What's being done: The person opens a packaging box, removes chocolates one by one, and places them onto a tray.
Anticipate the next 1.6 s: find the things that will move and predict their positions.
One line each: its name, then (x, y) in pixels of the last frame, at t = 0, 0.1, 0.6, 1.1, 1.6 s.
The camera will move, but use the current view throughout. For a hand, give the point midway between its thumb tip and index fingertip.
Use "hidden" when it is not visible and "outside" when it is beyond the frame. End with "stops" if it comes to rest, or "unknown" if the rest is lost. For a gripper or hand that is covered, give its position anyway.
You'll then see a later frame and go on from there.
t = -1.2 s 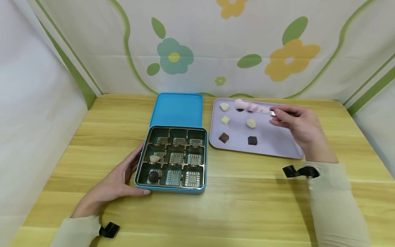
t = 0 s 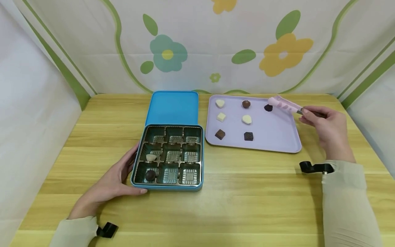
pink-tipped metal tongs: (295, 110) (294, 110) (294, 112) (292, 103) (250, 115)
right hand: (304, 108) (302, 110) (301, 110) (300, 103) (258, 114)

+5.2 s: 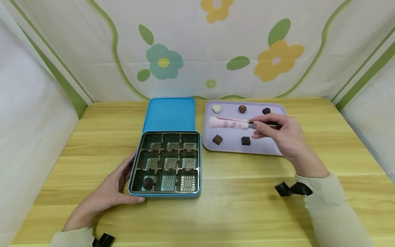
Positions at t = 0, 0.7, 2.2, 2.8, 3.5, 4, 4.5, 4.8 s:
pink-tipped metal tongs: (244, 123) (293, 127) (299, 127) (301, 129) (245, 135) (185, 156) (162, 167) (157, 168)
right hand: (254, 124) (305, 127) (310, 128) (312, 128) (254, 134) (193, 154) (163, 164) (155, 168)

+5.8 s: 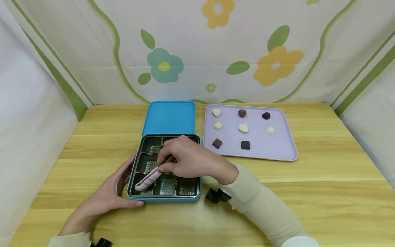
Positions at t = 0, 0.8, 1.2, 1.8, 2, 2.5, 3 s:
pink-tipped metal tongs: (157, 172) (156, 172) (158, 166) (152, 174) (153, 173) (153, 173) (160, 164)
round dark chocolate: (146, 187) (146, 187) (146, 187) (146, 187) (146, 187) (142, 186) (141, 177)
right hand: (156, 171) (154, 171) (159, 164) (152, 171) (152, 172) (151, 172) (163, 161)

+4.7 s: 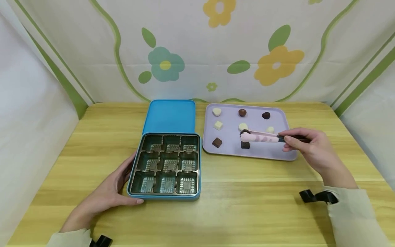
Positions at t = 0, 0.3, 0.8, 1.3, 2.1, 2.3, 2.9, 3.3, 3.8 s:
pink-tipped metal tongs: (275, 138) (290, 144) (303, 145) (307, 144) (310, 145) (317, 141) (260, 162) (256, 170) (255, 174)
round dark chocolate: (244, 133) (260, 138) (271, 139) (274, 143) stops
right hand: (285, 138) (302, 145) (312, 145) (318, 143) (322, 144) (328, 141) (269, 159) (263, 174) (262, 180)

